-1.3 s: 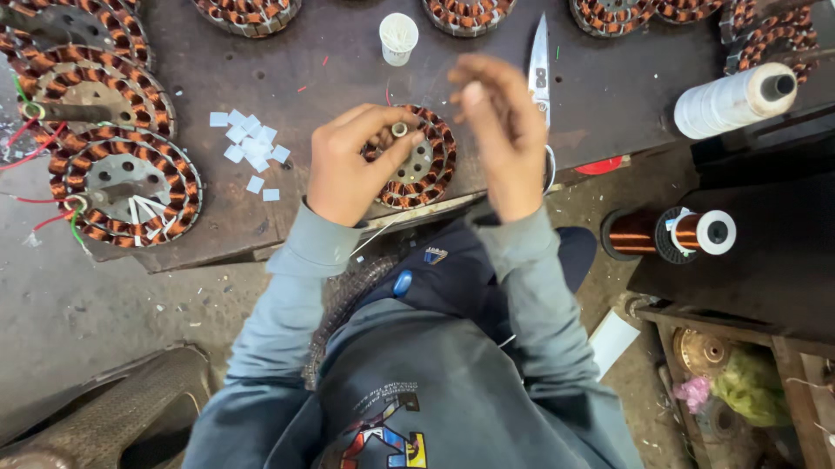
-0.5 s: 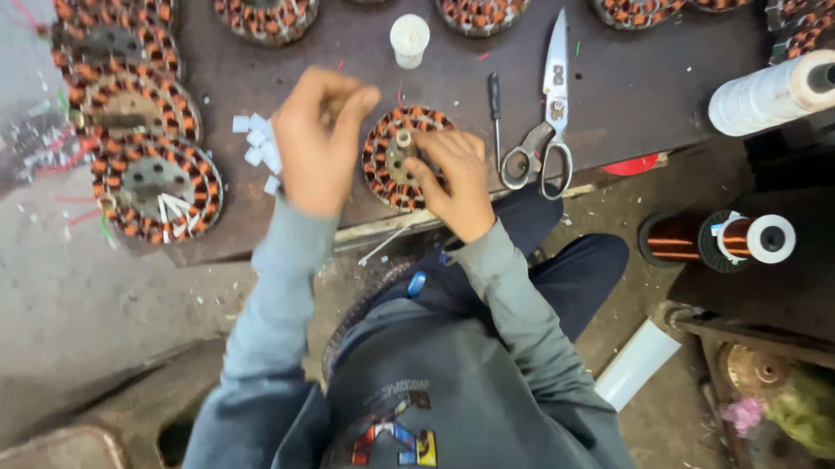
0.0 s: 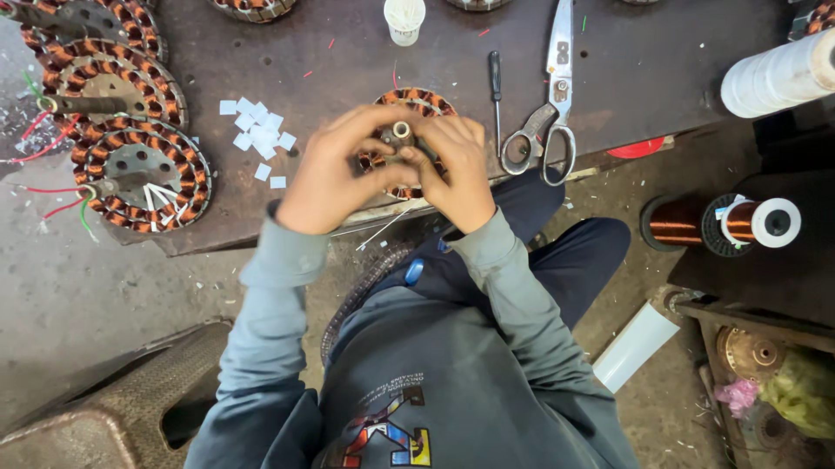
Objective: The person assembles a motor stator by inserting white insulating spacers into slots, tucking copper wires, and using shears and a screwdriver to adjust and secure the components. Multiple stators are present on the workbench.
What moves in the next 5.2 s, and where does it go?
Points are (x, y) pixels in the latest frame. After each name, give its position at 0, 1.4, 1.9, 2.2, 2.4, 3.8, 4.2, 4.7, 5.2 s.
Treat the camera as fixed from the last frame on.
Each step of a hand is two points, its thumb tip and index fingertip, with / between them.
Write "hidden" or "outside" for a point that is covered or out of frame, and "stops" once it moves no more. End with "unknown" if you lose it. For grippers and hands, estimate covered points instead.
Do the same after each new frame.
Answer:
left hand: (400, 147)/(396, 127) (380, 190)/(366, 160) (406, 148)/(406, 143) (412, 157)/(408, 144) (408, 153)/(405, 138) (404, 128)/(402, 117) (403, 114)/(403, 103) (407, 122)/(410, 110) (389, 110)/(398, 99)
right hand: (406, 150)/(410, 127) (410, 150)/(412, 133) (437, 142)/(431, 137) (427, 152)/(426, 149) (438, 151)/(433, 151) (793, 69)/(778, 5) (440, 134)/(443, 112) (418, 73)/(429, 69) (657, 16)/outside

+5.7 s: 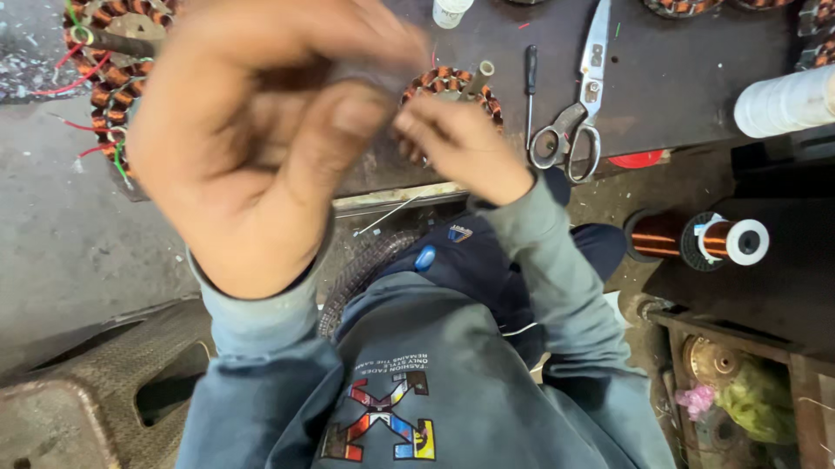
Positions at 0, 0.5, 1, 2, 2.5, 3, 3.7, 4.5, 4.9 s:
copper-wound stator with shaft: (453, 104) (454, 123) (453, 131) stops
large metal shears: (590, 94) (590, 94) (590, 94) (590, 94) (590, 94) (590, 94) (581, 116) (587, 210) (555, 211)
left hand: (350, 104)/(336, 78) (449, 166)/(443, 118) (457, 148)/(458, 132) (457, 108)/(468, 103) (455, 86)/(465, 64) (458, 113)/(462, 102) (442, 95)/(450, 87) (449, 93)/(457, 88) (452, 100)/(459, 93)
right hand: (400, 124)/(403, 119) (601, 11)/(570, 57) outside/(573, 47) (663, 35)/outside (458, 100)/(457, 107) (518, 43)/(505, 47) (553, 172)/(583, 168) (555, 260)/(563, 273) (533, 274)/(569, 243)

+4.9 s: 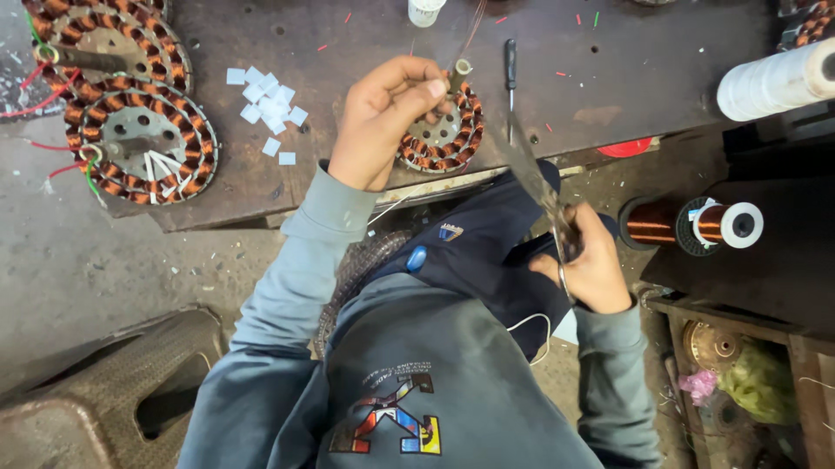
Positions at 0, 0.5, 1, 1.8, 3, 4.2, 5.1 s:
large metal shears: (547, 198) (536, 152) (566, 160) (576, 115) (557, 32) stops
left hand: (435, 90)/(442, 82) (453, 102)/(456, 87) (459, 104)/(462, 94) (372, 134)/(368, 94) (420, 198)/(415, 182) (320, 181)/(284, 145) (395, 182)/(395, 167)
right hand: (528, 263)/(563, 230) (521, 227)/(573, 196) (550, 227)/(592, 221) (557, 159)/(585, 174) (458, 186)/(466, 148) (415, 200)/(420, 181) outside

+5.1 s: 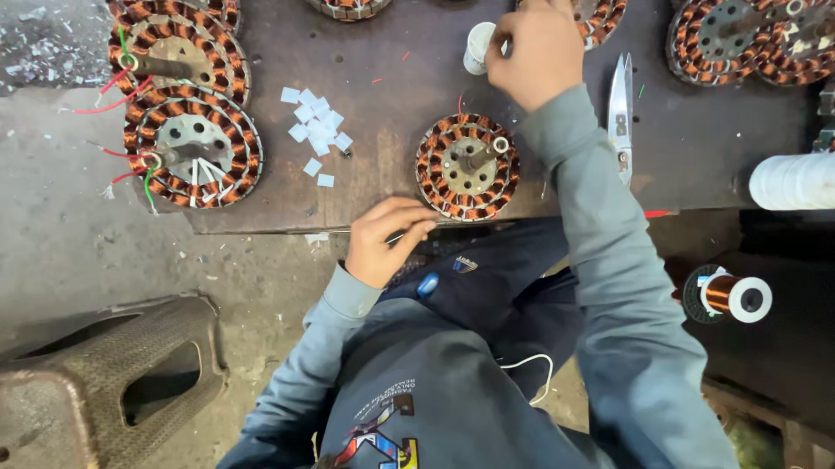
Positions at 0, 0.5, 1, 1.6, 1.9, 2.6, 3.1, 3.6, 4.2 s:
thin white insulating sleeve: hidden hidden hidden hidden hidden (555, 88) (551, 256) (537, 261) (533, 260)
left hand: (428, 226)/(430, 213) (430, 235)/(433, 222) (413, 219)/(426, 210) (409, 227)/(424, 215) (415, 225)/(426, 215) (453, 254)/(472, 238) (493, 259)/(494, 243) (496, 271)/(496, 252) (498, 272)/(497, 251)
right hand: (496, 50)/(501, 44) (484, 62)/(501, 37) (488, 56)/(499, 37) (495, 64)/(497, 45) (491, 63)/(492, 52) (553, 119)/(569, 108) (544, 267)/(563, 263) (544, 272)/(542, 263) (539, 270)/(542, 261)

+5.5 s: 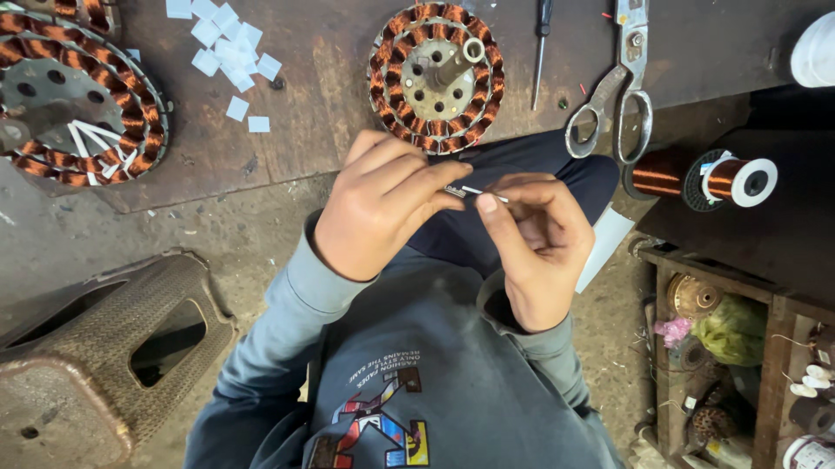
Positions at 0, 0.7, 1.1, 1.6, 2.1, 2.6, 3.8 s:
thin white insulating sleeve: (484, 194) (409, 166) (409, 166) (405, 153) (402, 156) (400, 159) hidden
left hand: (459, 211)/(461, 170) (422, 223)/(418, 182) (432, 230)/(429, 212) (439, 238)/(434, 226) (437, 241)/(430, 230) (429, 234)/(424, 224) (441, 246)/(435, 236)
right hand: (488, 207)/(503, 198) (453, 234)/(469, 238) (435, 205)/(445, 175) (423, 149)/(435, 146) (405, 155)/(409, 148) (412, 167)/(414, 150) (423, 166)/(420, 153)

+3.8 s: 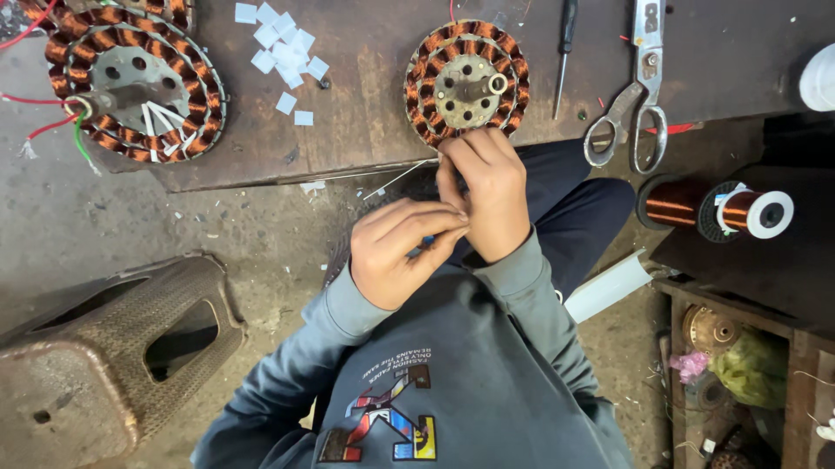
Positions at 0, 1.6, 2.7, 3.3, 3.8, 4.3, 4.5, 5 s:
thin white insulating sleeve: hidden hidden (495, 217) (583, 224) (577, 224) (576, 221) stops
right hand: (446, 160)/(445, 146) (512, 215)/(524, 201) (489, 229)/(496, 221) (563, 230)/(582, 221) (563, 229)/(583, 226) (561, 226)/(583, 223) (559, 227)/(583, 223) (546, 223)/(564, 217)

